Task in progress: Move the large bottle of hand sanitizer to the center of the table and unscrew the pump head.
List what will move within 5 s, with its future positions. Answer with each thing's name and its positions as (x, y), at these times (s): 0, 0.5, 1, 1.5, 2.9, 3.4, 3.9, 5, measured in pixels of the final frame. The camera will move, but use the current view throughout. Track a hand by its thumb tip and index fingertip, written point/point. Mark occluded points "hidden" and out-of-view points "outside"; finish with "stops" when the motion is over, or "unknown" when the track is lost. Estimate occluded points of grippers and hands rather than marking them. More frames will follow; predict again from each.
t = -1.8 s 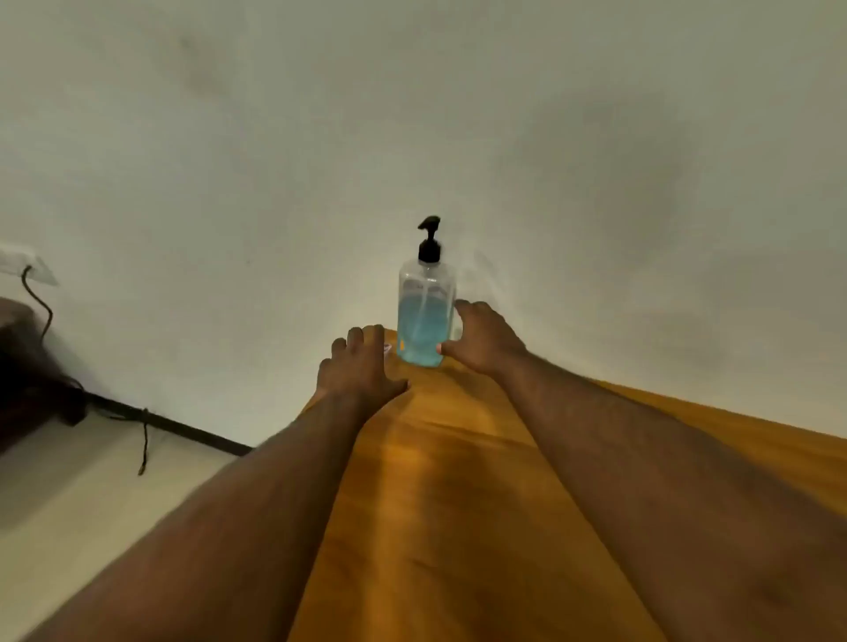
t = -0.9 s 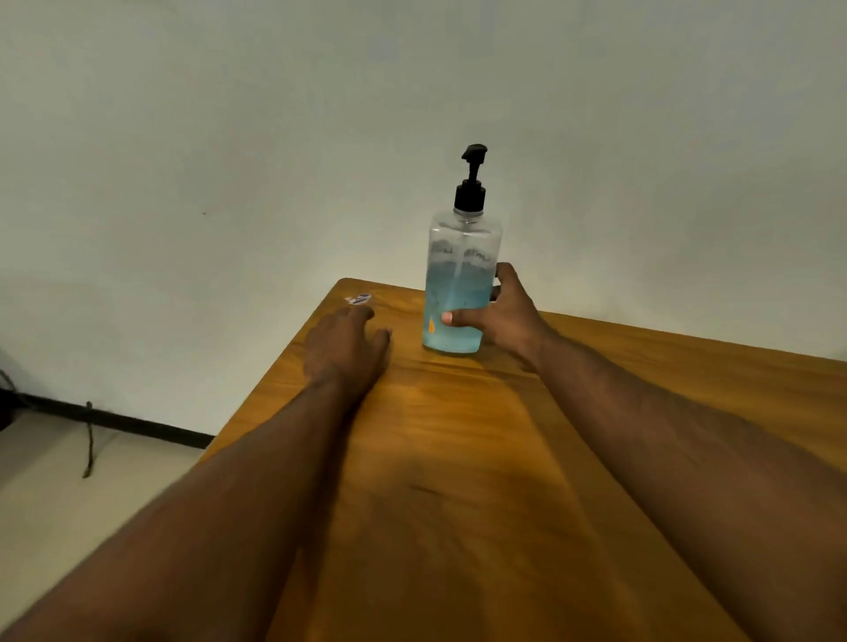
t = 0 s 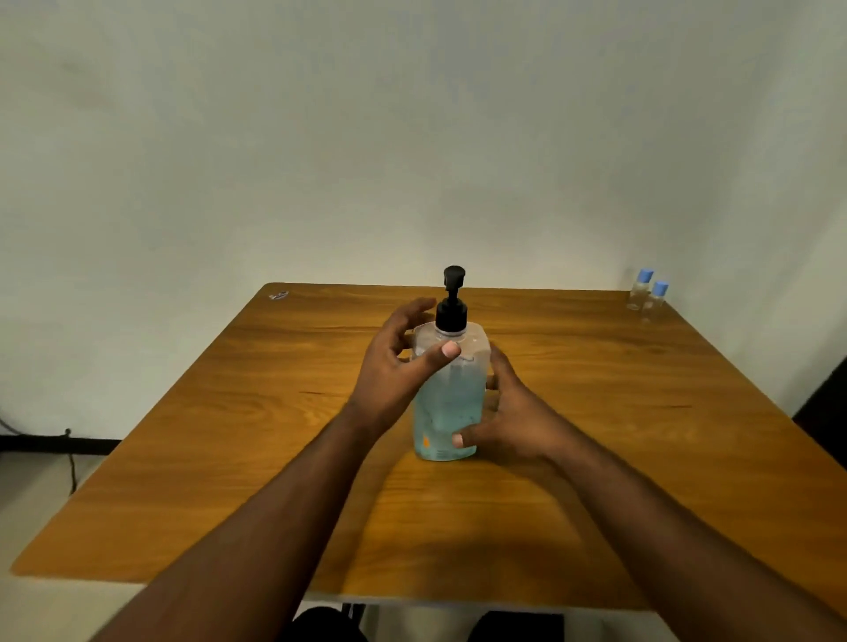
black pump head with white tube: (451, 315) (450, 303) (450, 309) (454, 295) (451, 291) (453, 300) (452, 303) (453, 308)
left hand: (455, 344)/(436, 300) (470, 374)/(443, 316) (467, 383)/(442, 317) (475, 382)/(454, 319) (471, 384)/(451, 323) (465, 382)/(451, 323) (469, 384)/(452, 327) (471, 386)/(451, 326)
right hand: (448, 442)/(474, 342) (435, 313)/(449, 292) (436, 322)/(441, 298) (420, 303)/(435, 290) (413, 289)/(455, 312) (426, 313)/(455, 306) (440, 316)/(455, 297) (466, 307)/(459, 295)

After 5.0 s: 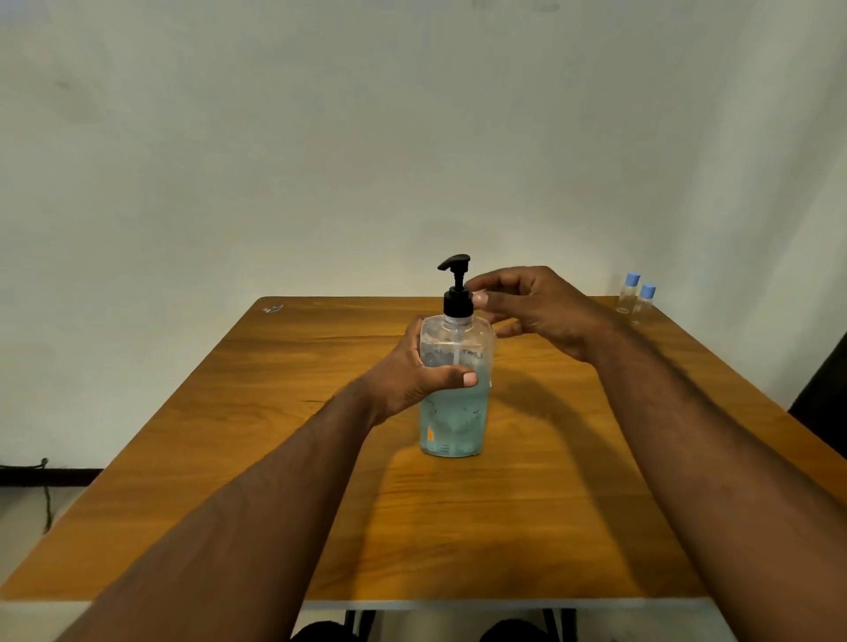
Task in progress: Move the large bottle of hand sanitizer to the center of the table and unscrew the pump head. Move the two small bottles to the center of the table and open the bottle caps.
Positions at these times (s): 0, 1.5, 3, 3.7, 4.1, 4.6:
large clear bottle of blue sanitizer: (455, 388) (458, 391) (458, 399) (423, 371) stops
black pump head with white tube: (458, 303) (470, 190) (514, 83) (321, 283) (301, 416) (307, 402)
left hand: (479, 378)/(456, 323) (480, 362)/(473, 319) (485, 381)/(459, 306) (288, 415)/(263, 346) (260, 464)/(266, 397) (258, 443)/(259, 387)
right hand: (473, 300)/(464, 291) (466, 193)/(452, 131) (489, 91)/(494, 75) (314, 299)/(294, 280) (296, 424)/(275, 410) (306, 349)/(302, 347)

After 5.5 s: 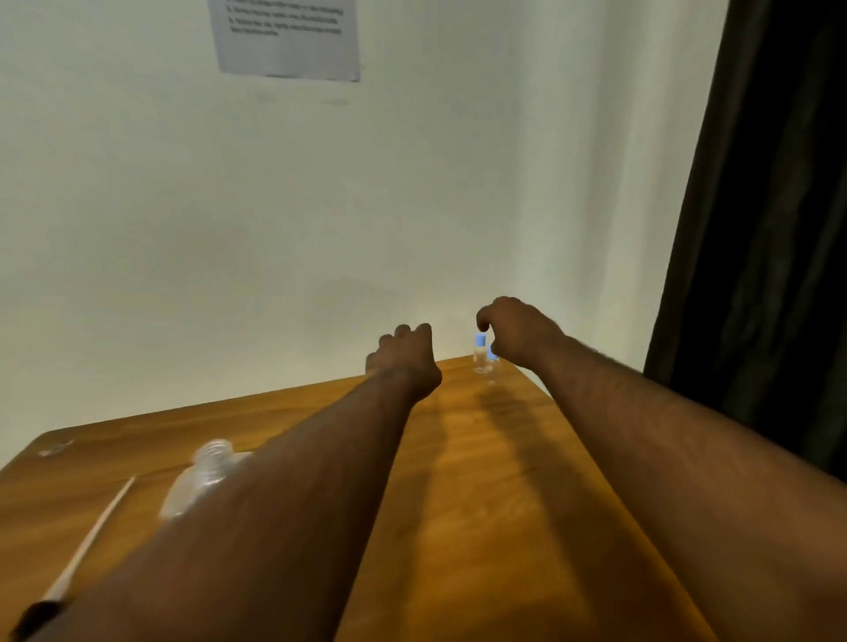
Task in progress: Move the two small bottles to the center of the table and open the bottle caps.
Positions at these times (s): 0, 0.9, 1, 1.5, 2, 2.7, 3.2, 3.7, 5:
small clear bottle: (491, 369) (482, 376) (477, 386) (425, 455) (413, 453) (400, 433) (389, 440) hidden (385, 440)
small blue cap: (492, 355) (488, 357) (482, 364) (431, 429) (414, 433) (419, 379) (429, 447) stops
left hand: (424, 367)/(423, 330) (462, 380)/(449, 360) (469, 390)/(462, 362) (447, 454)/(428, 440) (428, 447)/(416, 431) (413, 429)/(395, 415) (401, 439)/(378, 422) (444, 439)/(416, 396) (504, 390)/(469, 362)
right hand: (502, 337)/(482, 325) (477, 368)/(485, 350) (470, 377)/(478, 355) (401, 428)/(428, 434) (392, 421)/(398, 404) (418, 392)/(398, 373) (422, 456)/(423, 420) (447, 447)/(452, 421) (469, 363)/(490, 351)

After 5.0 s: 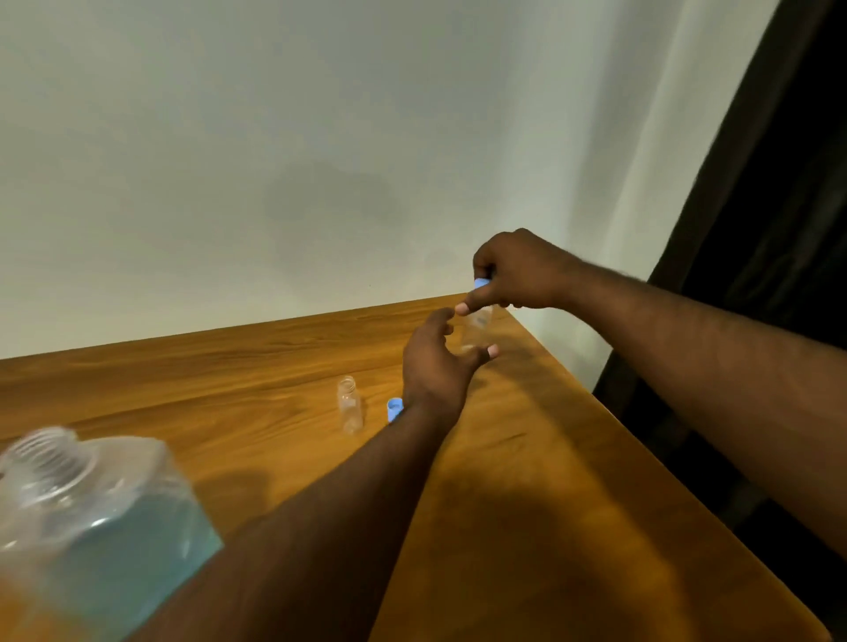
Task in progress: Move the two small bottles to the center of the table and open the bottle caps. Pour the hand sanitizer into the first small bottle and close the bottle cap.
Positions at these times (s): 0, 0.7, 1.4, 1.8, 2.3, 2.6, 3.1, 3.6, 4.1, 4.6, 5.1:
large clear bottle of blue sanitizer: (106, 536) (106, 536) (106, 536) (106, 536) (106, 536) (106, 536) (123, 597) (144, 423) (147, 313) (141, 333) (175, 347)
small clear bottle: (479, 315) (375, 436) (346, 440) (345, 438) (334, 442) (283, 504) outside outside outside outside outside
small blue cap: (480, 283) (376, 401) (407, 393) (407, 436) (398, 456) (387, 464) (364, 483) stops
left hand: (499, 344)/(456, 305) (404, 456)/(385, 421) (364, 453)/(347, 417) (362, 456)/(338, 418) (350, 459)/(325, 428) (298, 529)/(271, 450) outside outside outside outside (7, 531)/outside
right hand: (456, 308)/(485, 294) (374, 418)/(365, 402) (398, 405)/(406, 379) (400, 445)/(408, 413) (385, 457)/(397, 411) (311, 471)/(313, 427) (1, 581)/(115, 413) (23, 435)/(137, 316) (63, 405)/(108, 243) (91, 423)/(82, 269) (137, 417)/(123, 281)

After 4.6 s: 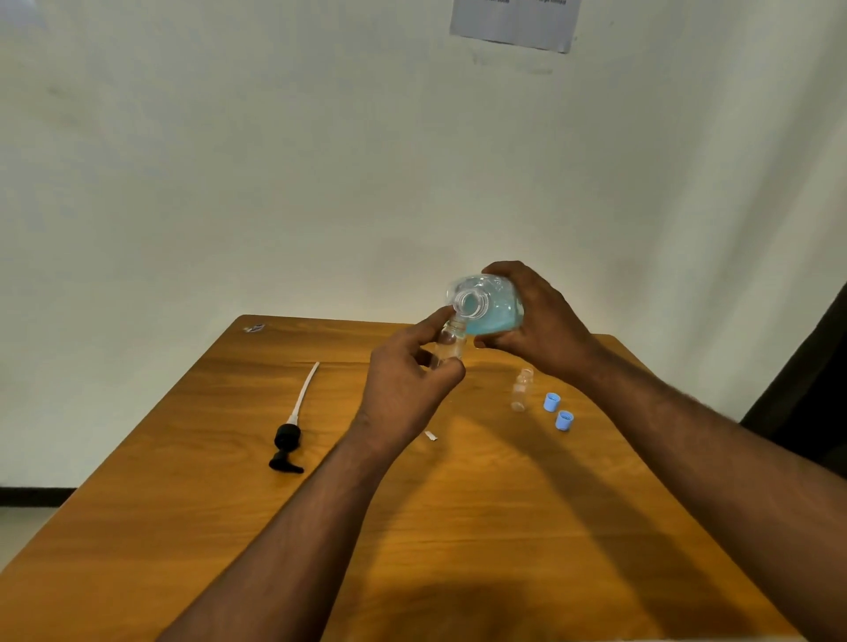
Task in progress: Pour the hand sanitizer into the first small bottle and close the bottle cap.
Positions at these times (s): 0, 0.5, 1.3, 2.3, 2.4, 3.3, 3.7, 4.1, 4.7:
large clear bottle of blue sanitizer: (491, 306) (499, 316) (517, 319) (527, 324) (527, 324) (524, 325) (522, 324) (515, 323) (512, 322)
small clear bottle: (450, 344) (456, 357) (473, 365) (485, 370) (485, 370) (483, 372) (480, 369) (473, 368) (472, 368)
left hand: (458, 360)/(453, 299) (464, 372)/(458, 314) (480, 380)/(473, 323) (493, 387)/(482, 329) (492, 388)/(483, 330) (490, 390)/(481, 332) (488, 388)/(479, 331) (479, 387)/(471, 329) (480, 387)/(469, 330)
right hand: (473, 342)/(484, 272) (487, 344)/(495, 280) (509, 346)/(512, 283) (520, 350)/(520, 290) (520, 350)/(521, 290) (518, 349)/(518, 292) (515, 347)/(514, 288) (509, 346)/(506, 288) (506, 345)/(504, 287)

